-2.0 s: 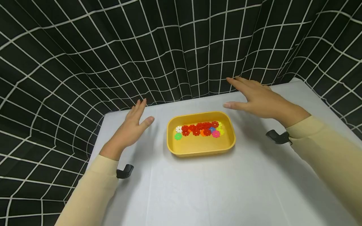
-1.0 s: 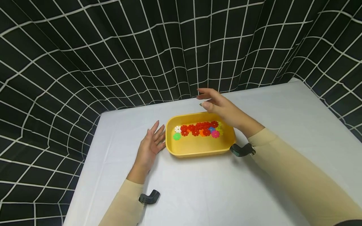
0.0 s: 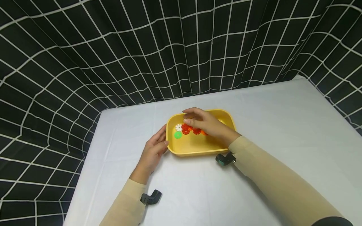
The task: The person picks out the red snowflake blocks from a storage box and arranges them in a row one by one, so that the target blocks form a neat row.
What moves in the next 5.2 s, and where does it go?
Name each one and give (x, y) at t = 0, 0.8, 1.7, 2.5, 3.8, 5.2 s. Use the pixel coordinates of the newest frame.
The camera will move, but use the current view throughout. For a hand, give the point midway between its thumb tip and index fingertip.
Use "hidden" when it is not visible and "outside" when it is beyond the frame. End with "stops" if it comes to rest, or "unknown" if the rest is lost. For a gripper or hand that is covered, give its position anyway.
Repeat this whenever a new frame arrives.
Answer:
red snowflake block: (185, 127) (185, 127) (188, 125) (189, 119) (219, 112) (241, 125)
right hand: (187, 116) (187, 129) (191, 125) (193, 118) (224, 110) (244, 123)

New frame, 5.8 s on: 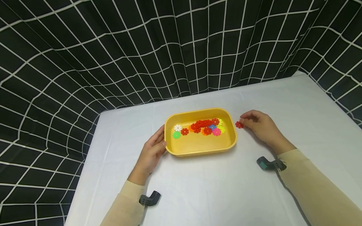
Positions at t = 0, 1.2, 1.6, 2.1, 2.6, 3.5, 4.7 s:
right hand: (244, 119) (249, 107) (248, 107) (242, 108) (222, 112) (189, 108) (186, 132)

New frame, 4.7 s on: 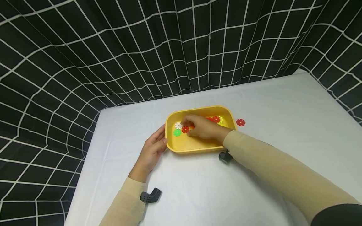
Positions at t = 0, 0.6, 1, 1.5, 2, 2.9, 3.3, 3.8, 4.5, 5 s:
red snowflake block: (185, 129) (186, 131) (187, 131) (185, 129) (185, 125) (191, 120) (198, 117) (209, 117) (231, 112) (246, 112)
right hand: (187, 130) (188, 131) (188, 131) (188, 129) (188, 125) (196, 119) (202, 116) (213, 116) (236, 110) (249, 110)

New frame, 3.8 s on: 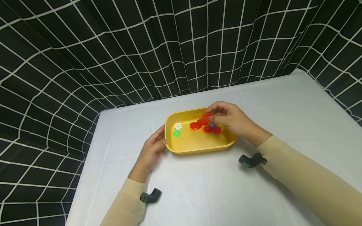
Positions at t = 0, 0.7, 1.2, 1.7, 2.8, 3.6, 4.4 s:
red snowflake block: (207, 117) (229, 112) (244, 112) (250, 115) (248, 120) stops
right hand: (211, 116) (234, 110) (247, 110) (253, 111) (251, 116) (252, 115) (251, 118)

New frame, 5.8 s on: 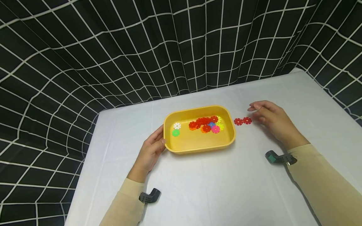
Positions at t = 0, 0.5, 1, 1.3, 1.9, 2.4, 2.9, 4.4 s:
right hand: (255, 105) (249, 102) (227, 105) (214, 104) (196, 106) (189, 114) (192, 122) (193, 124)

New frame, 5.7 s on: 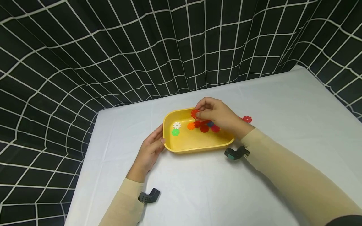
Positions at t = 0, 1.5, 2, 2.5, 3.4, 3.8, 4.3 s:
red snowflake block: (195, 114) (235, 113) (253, 111) (258, 114) (256, 117) stops
right hand: (199, 112) (239, 111) (256, 109) (262, 111) (261, 114) (263, 111) (262, 111)

